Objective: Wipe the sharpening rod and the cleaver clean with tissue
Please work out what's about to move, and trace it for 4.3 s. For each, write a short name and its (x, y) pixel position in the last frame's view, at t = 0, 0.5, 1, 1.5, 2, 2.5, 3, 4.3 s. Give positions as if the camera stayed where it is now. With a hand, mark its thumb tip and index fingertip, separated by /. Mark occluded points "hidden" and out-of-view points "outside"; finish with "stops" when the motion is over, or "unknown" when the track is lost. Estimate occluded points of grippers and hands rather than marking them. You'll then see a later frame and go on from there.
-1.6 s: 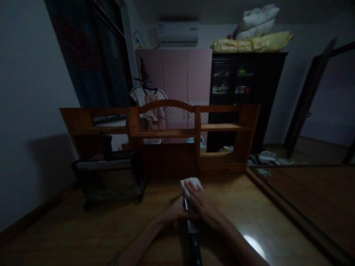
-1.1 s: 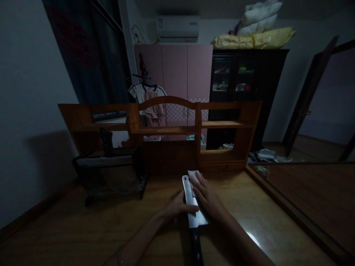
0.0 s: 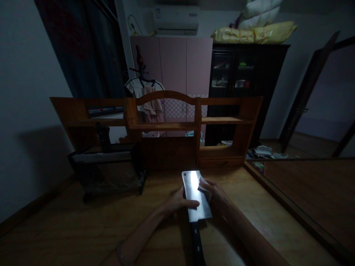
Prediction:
right hand: (202, 183)/(197, 183) (202, 184)/(198, 183) (203, 182)/(199, 188) (204, 179)/(202, 186) (208, 175)/(202, 185) (203, 182)/(200, 186) (203, 181)/(202, 185) unknown

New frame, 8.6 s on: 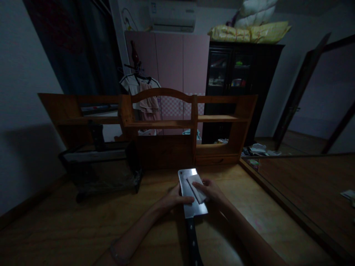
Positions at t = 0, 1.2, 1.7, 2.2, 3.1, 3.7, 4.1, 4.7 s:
folded white tissue: (197, 188) (196, 187) (194, 187) (193, 181) (192, 173) (184, 178) (182, 178) (190, 176)

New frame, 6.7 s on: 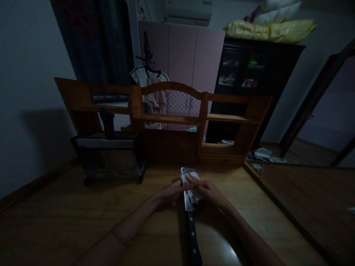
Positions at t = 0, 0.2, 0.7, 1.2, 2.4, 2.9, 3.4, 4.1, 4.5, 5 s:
folded white tissue: (194, 188) (194, 189) (192, 191) (194, 200) (197, 195) (191, 174) (203, 177) (206, 181) (204, 181) (200, 182)
left hand: (192, 187)/(197, 181) (188, 176)/(197, 180) (183, 171)/(197, 182) (183, 169)/(198, 180) (183, 170)/(198, 177) (184, 171)/(196, 174) (185, 171)/(197, 174) (186, 172)/(197, 177) stops
right hand: (196, 187)/(187, 183) (196, 188)/(187, 187) (193, 192)/(184, 189) (195, 192)/(188, 198) (197, 184)/(191, 190) (192, 182)/(194, 168) (206, 170)/(197, 173) (205, 171)/(199, 173) (203, 174)/(199, 177) (201, 175)/(197, 180)

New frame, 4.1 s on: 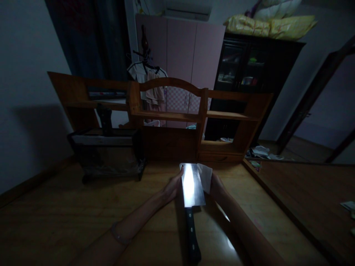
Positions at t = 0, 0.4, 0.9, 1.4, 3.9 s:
right hand: (205, 169)/(199, 170) (202, 171)/(198, 174) (200, 173)/(197, 177) (199, 173)/(196, 177) unknown

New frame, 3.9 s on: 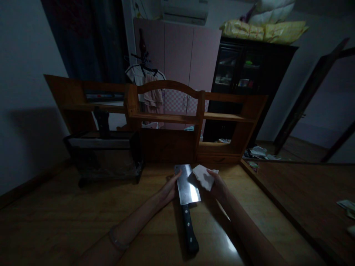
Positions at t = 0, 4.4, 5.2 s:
left hand: (183, 172)/(189, 174) (189, 188)/(188, 175) (190, 185)/(188, 173)

